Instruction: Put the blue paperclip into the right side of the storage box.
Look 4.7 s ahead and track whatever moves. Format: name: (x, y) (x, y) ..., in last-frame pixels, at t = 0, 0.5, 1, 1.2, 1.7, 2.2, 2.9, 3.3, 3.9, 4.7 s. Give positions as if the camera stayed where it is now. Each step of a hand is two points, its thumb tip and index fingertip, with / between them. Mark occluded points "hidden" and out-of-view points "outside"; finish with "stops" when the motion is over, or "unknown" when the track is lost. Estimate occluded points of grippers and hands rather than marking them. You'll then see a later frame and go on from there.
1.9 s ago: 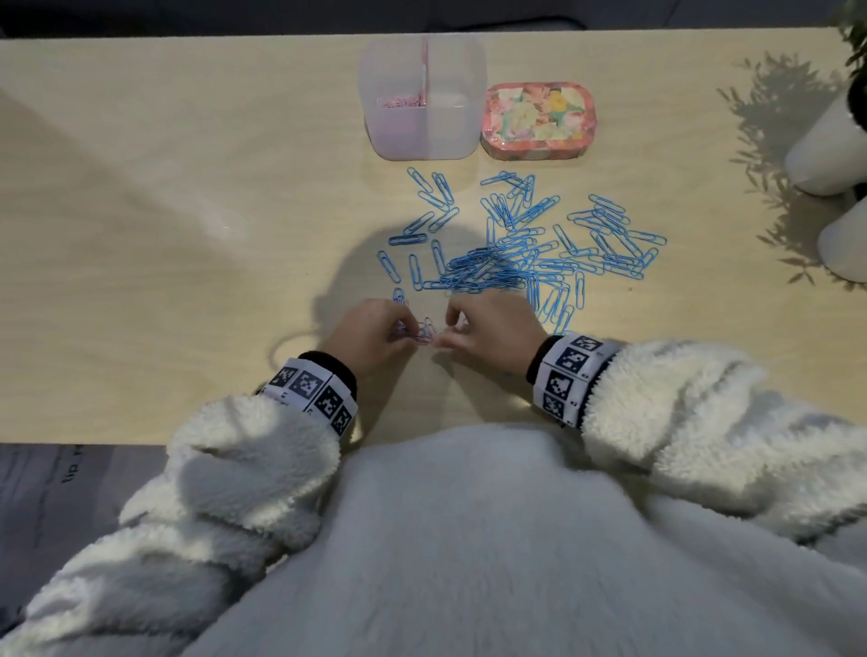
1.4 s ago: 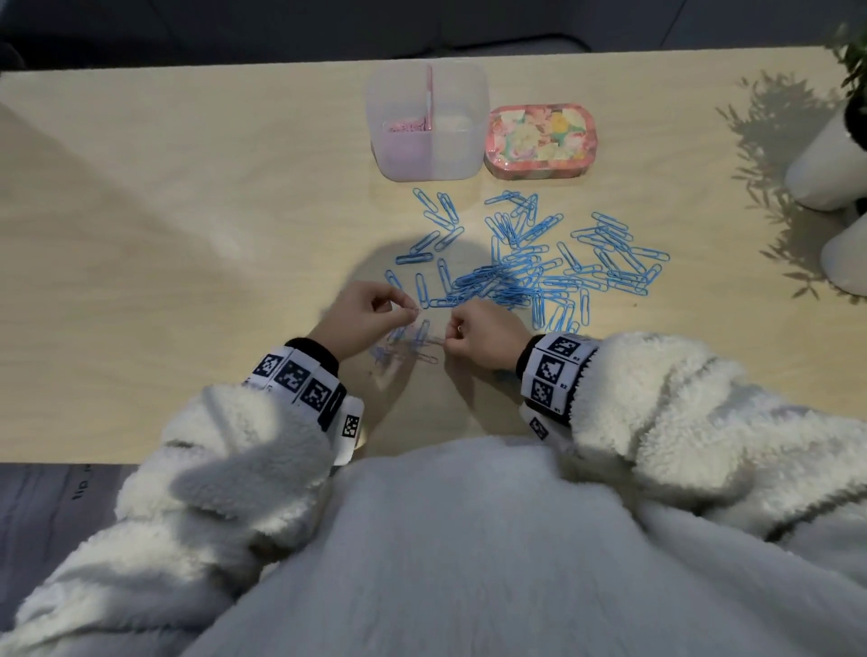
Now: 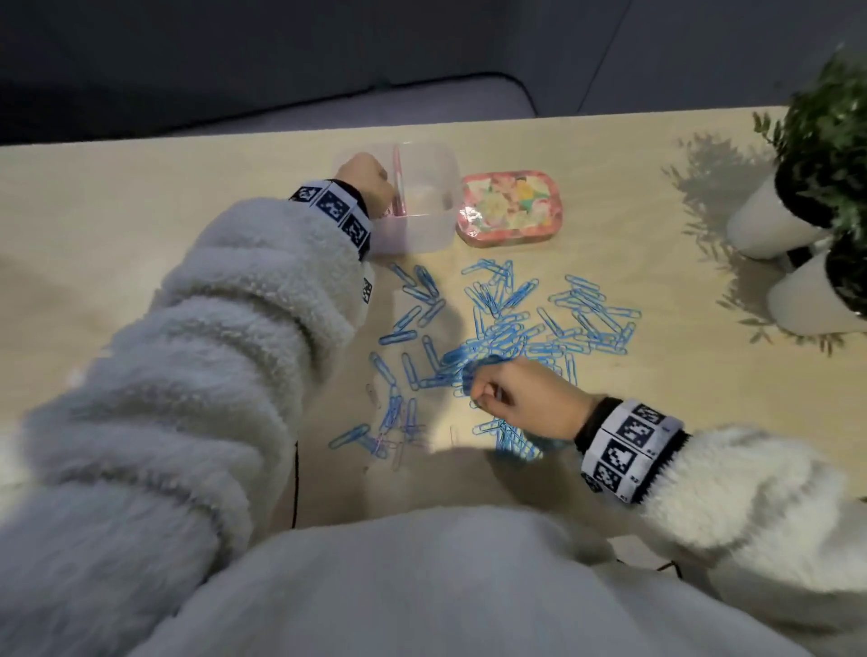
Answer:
blue paperclip: hidden hidden (397, 407) (400, 401) (357, 350) (342, 353) stops
blue paperclip: hidden hidden hidden hidden (390, 408) (390, 409) (404, 395) (387, 390) hidden hidden
pink paperclip: hidden hidden hidden hidden (396, 421) (396, 421) (396, 421) (396, 421) (396, 421) (405, 437)
left hand: (379, 190)/(387, 193) (402, 400)/(397, 398) (385, 376)/(375, 384) (406, 399)/(388, 393) (351, 358)/(348, 360) (356, 429)/(340, 408) (338, 432)/(339, 425) (404, 409)/(403, 401) (331, 430)/(336, 427) (385, 440)/(386, 438)
right hand: (485, 401)/(477, 406) (458, 452)/(460, 453) (469, 410)/(457, 409) (467, 395)/(453, 407) (432, 397)/(426, 397) (403, 403)/(405, 397) (421, 395)/(407, 394) (403, 394)/(396, 389) (399, 405)/(393, 404) (414, 429)/(413, 426)

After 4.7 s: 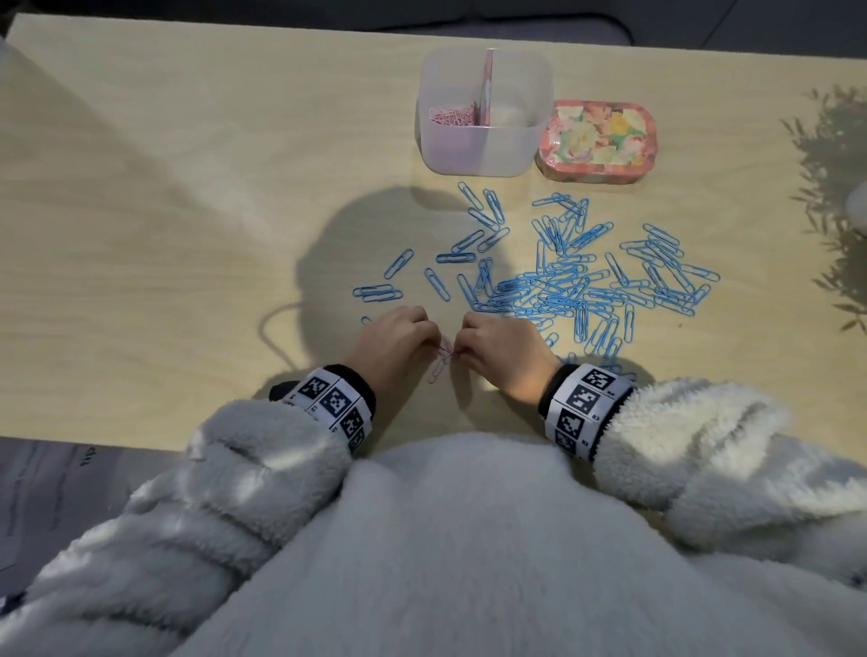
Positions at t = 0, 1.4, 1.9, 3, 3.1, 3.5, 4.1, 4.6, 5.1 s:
pink paperclip: (448, 351) (503, 180) hidden hidden hidden hidden hidden hidden hidden
bunch of blue paperclips: hidden hidden hidden hidden hidden hidden hidden (503, 264) (533, 109)
bunch of blue paperclips: hidden hidden hidden hidden hidden hidden hidden (486, 254) (472, 242)
left hand: (428, 351)/(429, 350) (438, 330)/(433, 352) (435, 331)/(426, 337) (379, 292)/(378, 276) (380, 326)/(377, 308) (429, 306)/(412, 277) (473, 222)/(498, 195) (472, 253)/(480, 249) (463, 240)/(468, 235)
right hand: (457, 346)/(456, 346) (522, 176)/(507, 184) (455, 97)/(441, 84) (571, 293)/(569, 280) (546, 305)/(539, 291) (598, 219)/(595, 204) (540, 210)/(549, 207) (521, 272)/(505, 262) (543, 105)/(536, 102)

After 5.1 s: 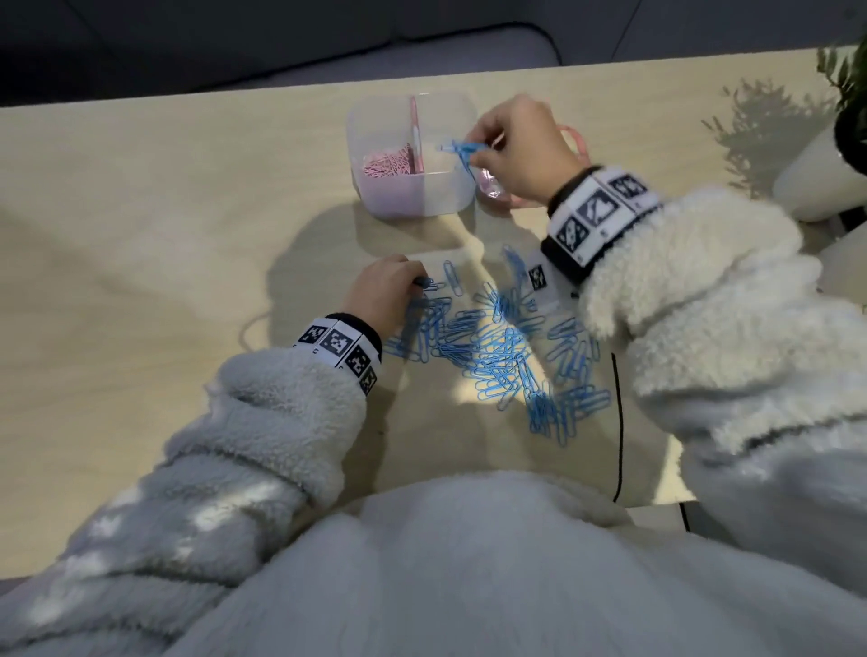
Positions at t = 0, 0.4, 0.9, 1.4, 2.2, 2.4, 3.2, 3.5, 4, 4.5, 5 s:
bunch of blue paperclips: (463, 152) (442, 157) (442, 157) (442, 157) (442, 157) (442, 157) hidden hidden hidden hidden hidden
bunch of blue paperclips: (428, 286) (420, 221) hidden hidden hidden hidden hidden hidden hidden hidden hidden
bunch of blue paperclips: hidden hidden hidden hidden (527, 296) (519, 297) (446, 112) hidden hidden hidden hidden
bunch of blue paperclips: hidden hidden hidden hidden (500, 293) (493, 296) (433, 239) (440, 144) hidden hidden hidden
left hand: (418, 287)/(423, 279) (427, 201)/(432, 200) (450, 140)/(447, 130) (492, 274)/(521, 254) (487, 302)/(496, 285) (482, 302)/(487, 285) (429, 245)/(428, 239) (431, 148)/(430, 147) (421, 175)/(417, 179) (354, 351)/(365, 341) (428, 358)/(411, 290)
right hand: (473, 149)/(466, 146) (457, 126)/(455, 108) (601, 213)/(584, 215) (613, 303)/(602, 283) (516, 309)/(520, 284) (522, 304)/(518, 299) (433, 109)/(444, 104) (475, 90)/(475, 111) (583, 272)/(584, 280) (541, 395)/(562, 322) (496, 302)/(521, 299)

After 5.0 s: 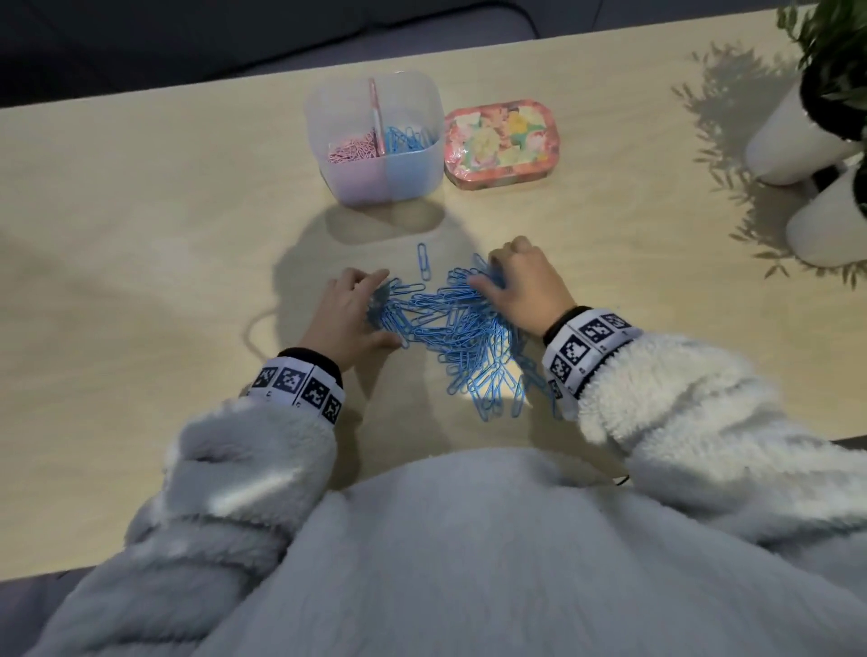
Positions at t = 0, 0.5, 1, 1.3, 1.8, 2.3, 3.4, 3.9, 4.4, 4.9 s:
bunch of blue paperclips: (481, 278) (441, 291) (434, 110) (400, 113) hidden hidden hidden hidden hidden hidden
bunch of blue paperclips: (389, 309) (415, 296) (412, 287) (412, 258) (421, 98) hidden hidden hidden hidden hidden
bunch of blue paperclips: hidden hidden hidden hidden hidden hidden (422, 295) (409, 307) (426, 237) hidden
bunch of blue paperclips: hidden hidden hidden hidden hidden hidden hidden (396, 307) (412, 306) (414, 308)
left hand: (403, 343)/(383, 276) (418, 308)/(406, 290) (407, 290)/(401, 283) (408, 256)/(399, 251) (403, 96)/(394, 92) (385, 322)/(380, 291) (399, 327)/(389, 294) (394, 318)/(396, 300) (394, 307)/(403, 300) (408, 319)/(406, 306)
right hand: (467, 283)/(494, 279) (452, 292)/(451, 285) (433, 130)/(443, 133) (397, 119)/(422, 101) (494, 181)/(489, 201) (544, 414)/(546, 316) (422, 302)/(417, 285) (421, 303)/(414, 302) (429, 238)/(425, 235) (414, 98)/(420, 88)

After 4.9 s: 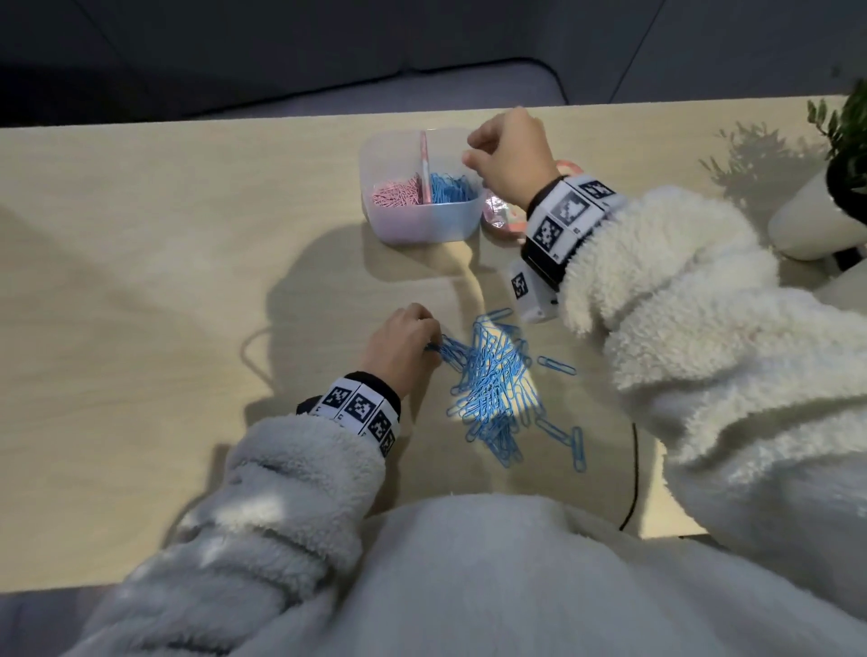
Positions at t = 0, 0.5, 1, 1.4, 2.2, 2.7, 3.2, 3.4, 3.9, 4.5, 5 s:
bunch of blue paperclips: (443, 348) (451, 351) (447, 306) hidden hidden hidden hidden hidden hidden hidden hidden
bunch of blue paperclips: hidden (482, 334) (487, 341) (497, 330) (463, 156) hidden hidden hidden hidden hidden hidden
bunch of blue paperclips: hidden hidden hidden hidden hidden hidden hidden (508, 361) (474, 352) (497, 184) hidden
bunch of blue paperclips: hidden hidden hidden hidden hidden hidden hidden (464, 356) (453, 352) (431, 343) (456, 258)
left hand: (436, 359)/(435, 345) (436, 348)/(441, 341) (434, 300)/(440, 293) (456, 162)/(452, 153) (472, 358)/(453, 322) (479, 431)/(452, 328) (486, 407)/(476, 316) (460, 404)/(463, 313) (445, 362)/(454, 338) (431, 354)/(441, 333) (451, 260)/(460, 242)
right hand: (465, 155)/(470, 146) (472, 357)/(481, 320) (490, 343)/(490, 338) (501, 335)/(499, 331) (469, 156)/(471, 152) (565, 445)/(564, 357) (517, 378)/(524, 339) (499, 395)/(512, 343) (493, 355)/(483, 351) (491, 186)/(499, 183) (504, 162)/(486, 162)

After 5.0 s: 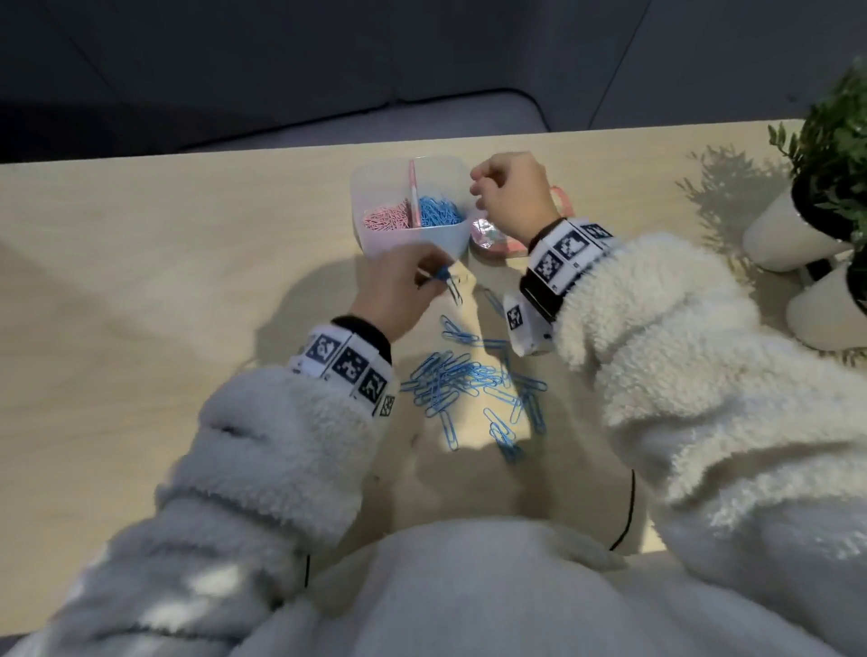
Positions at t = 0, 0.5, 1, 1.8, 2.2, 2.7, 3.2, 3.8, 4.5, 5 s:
bunch of blue paperclips: hidden hidden (453, 334) (453, 367) (473, 294) (446, 198) hidden hidden hidden hidden
bunch of blue paperclips: hidden hidden (416, 383) (426, 366) (429, 370) (426, 331) (453, 189) hidden hidden hidden
bunch of blue paperclips: hidden hidden hidden hidden hidden (496, 380) (496, 380) (496, 380) (468, 370) (457, 376)
left hand: (441, 281)/(449, 263) (457, 204)/(459, 193) (419, 403)/(416, 365) (421, 373)/(419, 363) (411, 374)/(411, 368) (416, 339)/(414, 333) (439, 198)/(432, 186) (455, 424)/(432, 355) (447, 425)/(446, 343) (443, 379)/(443, 370)
right hand: (489, 187)/(472, 187) (538, 321)/(522, 323) (457, 336)/(454, 328) (465, 368)/(455, 362) (468, 302)/(464, 296) (450, 178)/(451, 189) (562, 321)/(545, 315) (509, 461)/(539, 366) (470, 408)/(488, 353) (479, 380)/(473, 380)

